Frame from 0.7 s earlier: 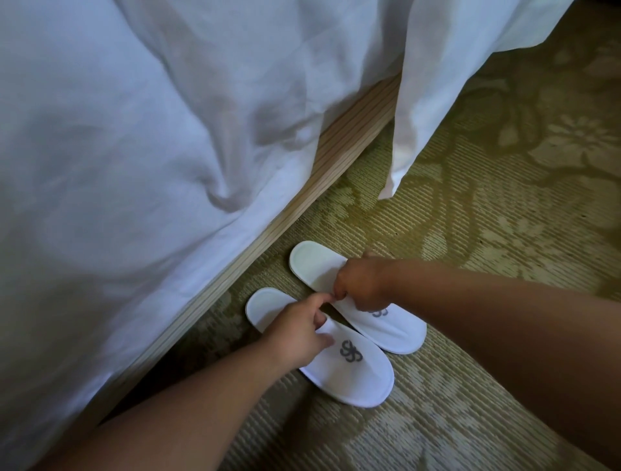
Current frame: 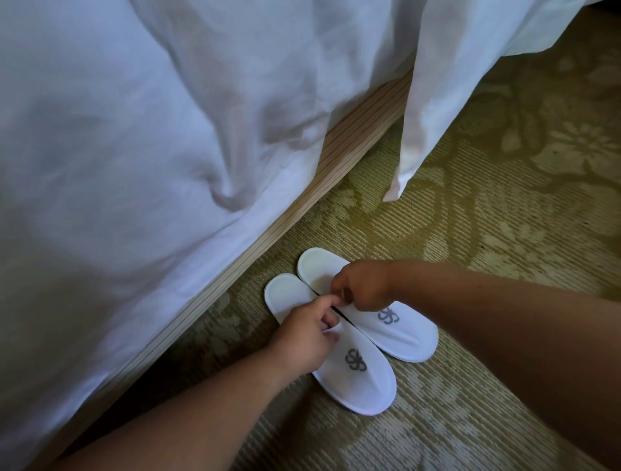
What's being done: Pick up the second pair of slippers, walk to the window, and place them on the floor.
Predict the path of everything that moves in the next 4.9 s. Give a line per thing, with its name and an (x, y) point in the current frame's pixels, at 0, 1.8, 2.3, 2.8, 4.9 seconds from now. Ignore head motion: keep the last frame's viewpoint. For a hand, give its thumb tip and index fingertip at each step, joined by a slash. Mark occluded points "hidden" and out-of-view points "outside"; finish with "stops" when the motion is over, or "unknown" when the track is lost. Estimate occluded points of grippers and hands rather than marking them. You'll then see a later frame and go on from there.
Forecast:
left hand: (338, 330)/(344, 301) (333, 224)/(305, 249) (323, 237)/(302, 259) (329, 227)/(302, 250) (322, 239)/(299, 256)
right hand: (357, 296)/(337, 299) (356, 312)/(332, 318) (355, 309)/(342, 314) (350, 307)/(335, 310) (334, 344)/(324, 331)

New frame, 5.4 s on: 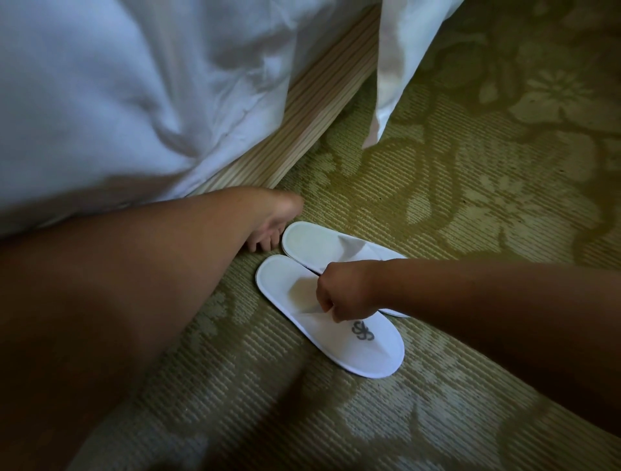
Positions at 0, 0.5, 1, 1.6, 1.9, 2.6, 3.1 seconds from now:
left hand: (298, 217)/(277, 235) (296, 224)/(279, 242) (296, 223)/(282, 245) (295, 223)/(276, 242) (281, 230)/(258, 250) stops
right hand: (332, 313)/(324, 305) (379, 243)/(394, 251) (365, 253)/(373, 251) (363, 256)/(375, 244) (335, 290)/(329, 262) (324, 314)/(329, 306) (326, 307)/(335, 300)

